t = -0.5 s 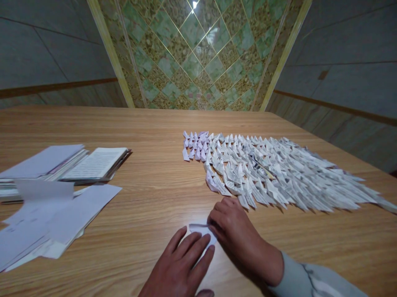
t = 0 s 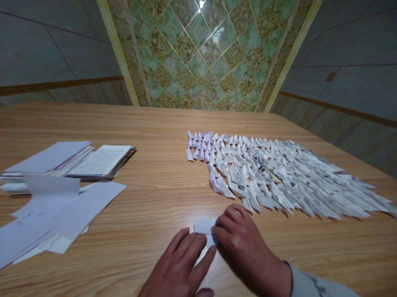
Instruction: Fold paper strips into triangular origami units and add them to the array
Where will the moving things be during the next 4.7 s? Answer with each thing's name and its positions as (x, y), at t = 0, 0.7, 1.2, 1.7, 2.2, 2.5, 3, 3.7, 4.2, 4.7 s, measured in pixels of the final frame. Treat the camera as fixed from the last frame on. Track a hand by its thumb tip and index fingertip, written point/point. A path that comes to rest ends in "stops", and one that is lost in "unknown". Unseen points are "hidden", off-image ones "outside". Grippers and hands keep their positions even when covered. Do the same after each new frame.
small folded white paper: (205, 230) (210, 231) (211, 231) (208, 235) (206, 237) (208, 221) (206, 226) stops
left hand: (212, 289)/(214, 251) (202, 278)/(214, 249) (201, 227)/(203, 226) (201, 230)/(201, 226) (203, 231)/(199, 236) (201, 226)/(202, 232) (198, 236)/(197, 240) (198, 231)/(193, 233) (196, 232)/(192, 234) (206, 234)/(205, 237)
right hand: (210, 231)/(216, 240) (219, 243)/(212, 232) (219, 227)/(221, 231) (215, 238)/(214, 227) (213, 235)/(214, 231) (212, 219)/(215, 229) (212, 238)/(217, 240) (215, 229)/(219, 235) (216, 233)/(222, 235) (209, 236)/(214, 240)

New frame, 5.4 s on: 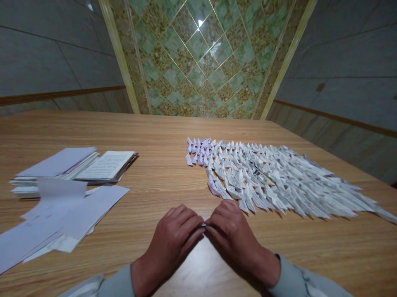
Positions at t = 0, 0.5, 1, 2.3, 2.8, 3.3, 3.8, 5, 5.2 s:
small folded white paper: (204, 224) (205, 227) (206, 224) (210, 219) (208, 221) (206, 217) (205, 217) (209, 233) (204, 226)
left hand: (206, 229)/(203, 231) (199, 221)/(201, 230) (195, 218)/(198, 226) (210, 227)/(211, 222) (210, 226)/(210, 219) (210, 230)/(209, 222) (210, 230)/(208, 222) (206, 225)/(208, 232) (200, 222)/(201, 222)
right hand: (204, 224)/(207, 231) (207, 224)/(210, 227) (214, 219)/(215, 225) (210, 224)/(211, 222) (209, 220)/(209, 220) (206, 224)/(209, 223) (204, 222)/(209, 224) (207, 217)/(203, 222) (209, 212)/(206, 214)

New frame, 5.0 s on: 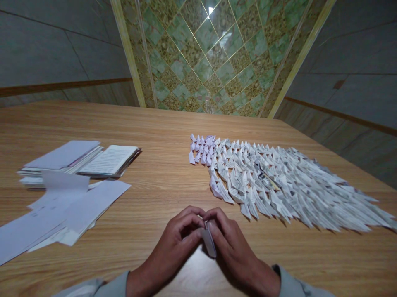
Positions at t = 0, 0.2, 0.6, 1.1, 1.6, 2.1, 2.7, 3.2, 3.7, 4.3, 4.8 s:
small folded white paper: (208, 238) (203, 230) (207, 219) (202, 217) (202, 217) (201, 218) (200, 218) (197, 219) (201, 220) (202, 219) (210, 222)
left hand: (206, 230)/(207, 238) (199, 226)/(201, 226) (201, 226)/(198, 231) (202, 223)/(198, 221) (201, 217)/(200, 216) (200, 217)/(204, 213) (199, 215)/(205, 212) (199, 222)/(205, 222) (199, 228)/(198, 229) (197, 219)/(198, 214) (201, 224)/(199, 213)
right hand: (207, 222)/(202, 226) (209, 217)/(206, 218) (215, 211)/(212, 214) (208, 217)/(206, 218) (208, 217)/(209, 218) (208, 216)/(206, 219) (207, 216)/(206, 215) (200, 231)/(201, 220) (204, 227)/(204, 220) (207, 220)/(206, 217) (207, 223)/(209, 211)

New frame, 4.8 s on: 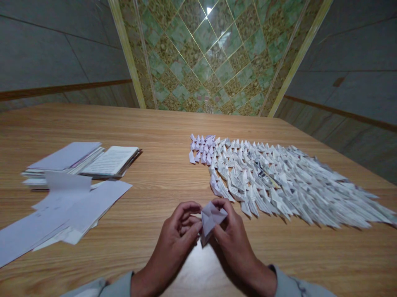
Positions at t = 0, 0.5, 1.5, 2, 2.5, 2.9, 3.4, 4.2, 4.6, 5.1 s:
small folded white paper: (210, 220) (203, 218) (209, 219) (208, 223) (207, 217) (203, 216) (205, 220) (202, 226) (205, 222) (201, 225)
left hand: (201, 221)/(200, 211) (199, 214)/(195, 216) (205, 224)/(200, 218) (201, 221)/(198, 222) (204, 225)/(203, 225) (200, 221)/(198, 223) (204, 227)/(208, 230) (202, 222)/(204, 227) (201, 224)/(202, 226) (200, 224)/(202, 212)
right hand: (207, 221)/(209, 209) (206, 214)/(206, 216) (207, 225)/(203, 211) (214, 207)/(204, 219) (205, 223)/(206, 210) (208, 217)/(206, 219) (204, 229)/(205, 226) (204, 220)/(205, 222) (209, 221)/(208, 218) (209, 228)/(204, 224)

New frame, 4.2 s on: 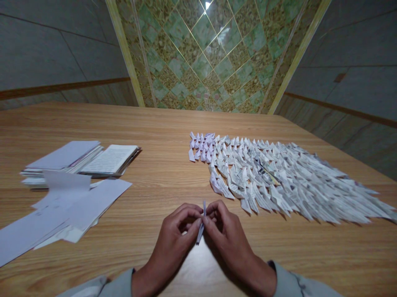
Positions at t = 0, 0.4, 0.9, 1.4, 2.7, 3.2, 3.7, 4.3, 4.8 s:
small folded white paper: (202, 223) (205, 220) (201, 222) (196, 220) (204, 226) (206, 226) (206, 229) (205, 214) (205, 212)
left hand: (202, 219)/(204, 224) (201, 221)/(202, 223) (200, 221)/(202, 209) (190, 216)/(190, 220) (197, 222)/(199, 226) (205, 220)/(202, 227) (204, 219)/(200, 228) (201, 216)/(197, 222) (206, 216)/(200, 224)
right hand: (204, 218)/(205, 219) (209, 218)/(208, 216) (209, 225)/(204, 222) (207, 228)/(203, 222) (208, 214)/(208, 219) (205, 216)/(206, 225) (204, 216)/(206, 227) (203, 218)/(205, 218) (205, 214)/(203, 217)

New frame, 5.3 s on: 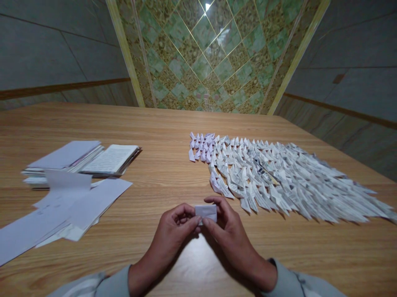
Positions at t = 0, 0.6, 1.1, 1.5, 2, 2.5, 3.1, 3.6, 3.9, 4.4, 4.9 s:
small folded white paper: (206, 214) (201, 212) (203, 223) (206, 228) (205, 227) (205, 230) (206, 231) (206, 229) stops
left hand: (204, 217)/(198, 223) (196, 210)/(194, 209) (200, 222)/(198, 214) (202, 225)/(203, 230) (199, 225)/(198, 233) (202, 231)/(196, 235) (198, 230)/(196, 234) (200, 232)/(195, 231) (196, 225)/(194, 231) (196, 224)/(193, 228) (196, 223)/(197, 221)
right hand: (203, 219)/(204, 203) (207, 210)/(208, 220) (206, 215)/(208, 224) (203, 220)/(208, 229) (210, 232)/(213, 239) (208, 242)/(209, 241) (210, 231)/(213, 234) (214, 228)/(213, 230) (215, 226)/(214, 230) (218, 223)/(219, 226) (218, 223)/(213, 215)

